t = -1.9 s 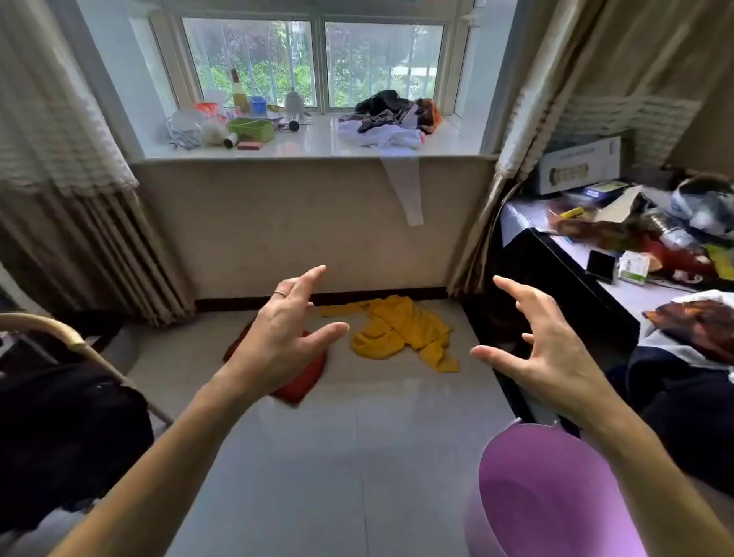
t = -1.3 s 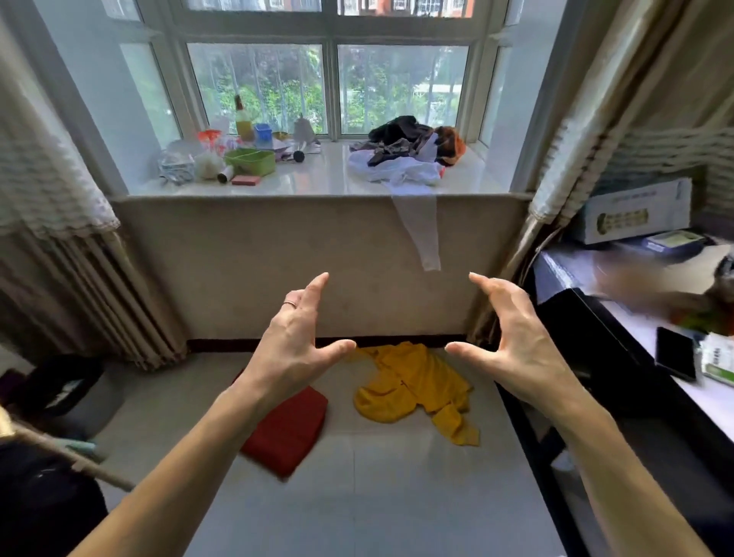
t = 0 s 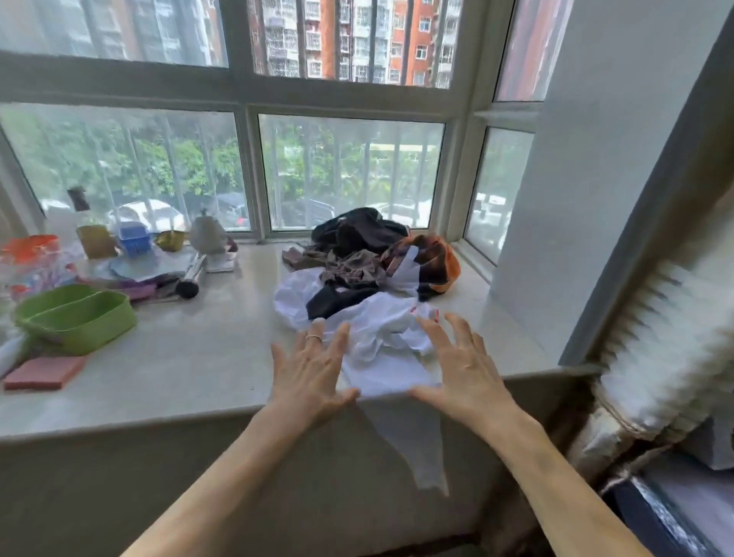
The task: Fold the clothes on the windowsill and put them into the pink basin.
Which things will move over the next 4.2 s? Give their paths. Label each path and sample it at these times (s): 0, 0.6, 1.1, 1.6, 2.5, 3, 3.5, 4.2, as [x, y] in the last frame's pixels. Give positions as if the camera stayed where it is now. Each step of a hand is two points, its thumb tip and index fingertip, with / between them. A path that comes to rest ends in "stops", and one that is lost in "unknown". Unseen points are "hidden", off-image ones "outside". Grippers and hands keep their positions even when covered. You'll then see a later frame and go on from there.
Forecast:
white garment with red and black patches: [361, 327] [353, 321] [357, 335] [360, 291] [343, 342] [328, 351] [335, 370] [414, 491]
left hand: [359, 384]/[345, 314] [354, 335]/[352, 285] [357, 339]/[360, 324] [340, 268]/[347, 244] [335, 338]/[351, 287] [315, 337]/[325, 297] [314, 334]/[322, 303] [408, 420]/[425, 406]
right hand: [405, 388]/[416, 314] [368, 360]/[374, 302] [377, 378]/[373, 324] [372, 259]/[376, 250] [381, 326]/[369, 303] [326, 315]/[337, 269] [333, 344]/[337, 300] [423, 449]/[427, 428]

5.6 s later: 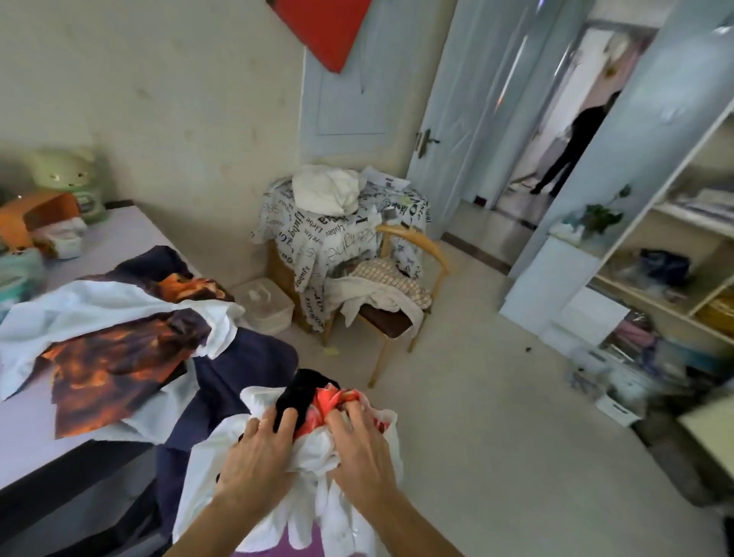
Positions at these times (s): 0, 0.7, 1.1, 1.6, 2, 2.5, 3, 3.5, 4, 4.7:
white garment with red and black patches: [300, 465] [305, 459] [297, 528] stops
orange-brown print shirt with white lining: [124, 342] [124, 342] [124, 342] [124, 342] [144, 344] [144, 342] [160, 345] [170, 367] [202, 354] [317, 467]
left hand: [292, 469]/[294, 417] [302, 422]/[306, 376] [291, 427]/[289, 377] [162, 385]/[146, 336] [135, 357]/[116, 291] [114, 297]/[124, 287] [148, 346]/[135, 286] [132, 338]/[143, 300] [187, 331]/[182, 308] [310, 435]/[312, 402]
right hand: [318, 463]/[322, 418] [345, 422]/[340, 392] [331, 415]/[319, 379] [226, 366]/[207, 334] [173, 348]/[160, 290] [156, 305]/[146, 272] [190, 314]/[181, 314] [171, 328]/[173, 295] [216, 330]/[212, 315] [370, 443]/[352, 415]

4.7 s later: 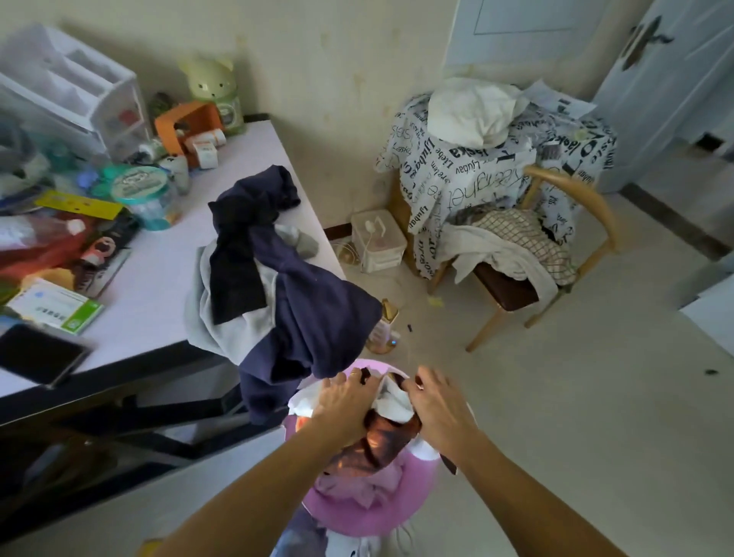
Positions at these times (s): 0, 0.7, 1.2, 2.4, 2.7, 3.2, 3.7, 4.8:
orange-brown print shirt with white lining: [376, 425] [336, 414] stops
navy and grey sweatshirt: [281, 293] [281, 293] [271, 284] [240, 225] [249, 253] [256, 269] [251, 232] [262, 240]
left hand: [360, 410]/[372, 375] [256, 347]/[261, 299] [235, 270]/[235, 211] [198, 165]/[207, 140] [232, 277]/[231, 236] [215, 314]/[226, 276] [220, 234]/[226, 203] [243, 248]/[236, 196]
right hand: [425, 445]/[412, 406] [326, 348]/[315, 315] [278, 305]/[269, 261] [253, 175]/[248, 156] [251, 277]/[258, 244] [260, 310]/[257, 251] [254, 248]/[257, 194] [268, 235]/[248, 204]

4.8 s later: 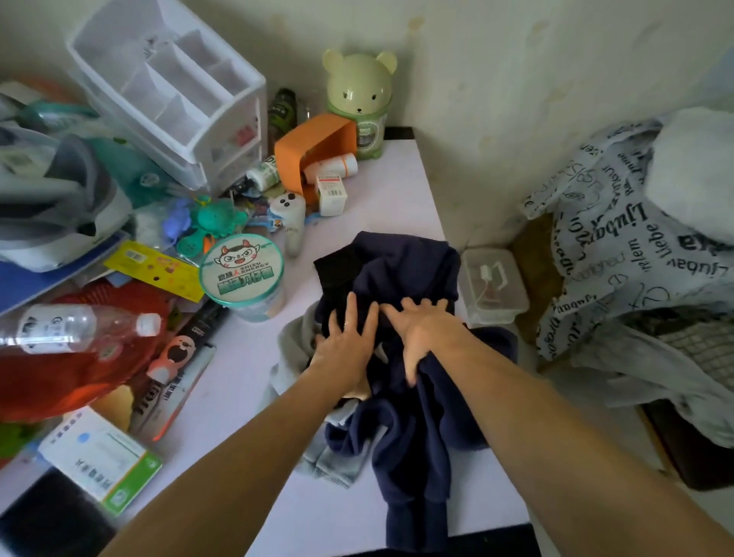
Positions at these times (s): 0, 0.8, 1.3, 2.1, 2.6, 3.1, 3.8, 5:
navy and grey sweatshirt: [392, 368] [436, 518] outside outside outside outside hidden hidden
left hand: [369, 392]/[373, 303] [397, 527]/[424, 445] outside outside outside outside unknown
right hand: [412, 385]/[382, 304] outside/[466, 475] outside outside outside outside unknown

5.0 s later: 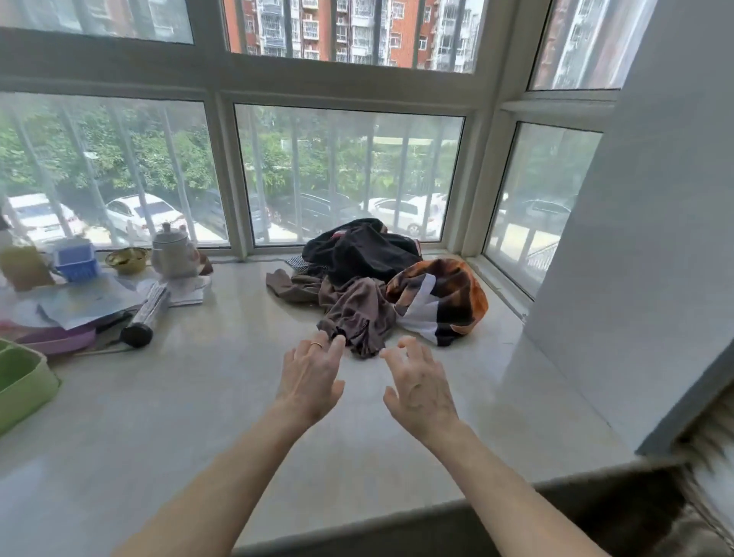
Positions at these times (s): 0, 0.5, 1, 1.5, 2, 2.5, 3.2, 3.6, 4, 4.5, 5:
brown garment: [353, 310] [347, 298] [340, 329] [324, 375] [326, 346] [323, 308] [282, 397] [267, 396] [226, 395] [292, 398] outside
left hand: [340, 385]/[336, 342] [339, 303]/[333, 280] [324, 334]/[334, 328] [309, 369]/[334, 335] [318, 321]/[334, 306] [317, 297]/[321, 269] [277, 420]/[314, 350] [270, 373]/[287, 364] [202, 416]/[242, 346] [276, 390]/[309, 366] outside
right hand: [395, 395]/[384, 361] [351, 338]/[347, 311] [359, 333]/[354, 297] [355, 354]/[350, 345] [351, 333]/[358, 322] [341, 288]/[347, 279] [300, 452]/[303, 402] [272, 434]/[290, 379] [252, 415]/[254, 340] [294, 429]/[311, 369] outside

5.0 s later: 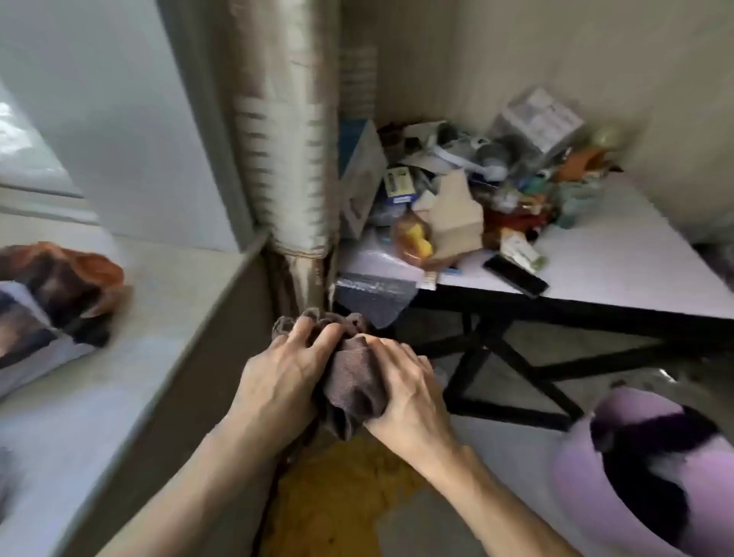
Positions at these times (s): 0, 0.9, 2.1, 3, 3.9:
brown garment: [347, 377] outside hidden hidden hidden
orange and black print shirt with white trim: [55, 304] [55, 304] [55, 304] [55, 304] [47, 378]
left hand: [332, 388]/[346, 332] outside [630, 332]/[627, 277] outside outside
right hand: [354, 396]/[357, 333] outside [648, 337]/[641, 307] [115, 472]/[66, 434] [64, 393]/[38, 359]

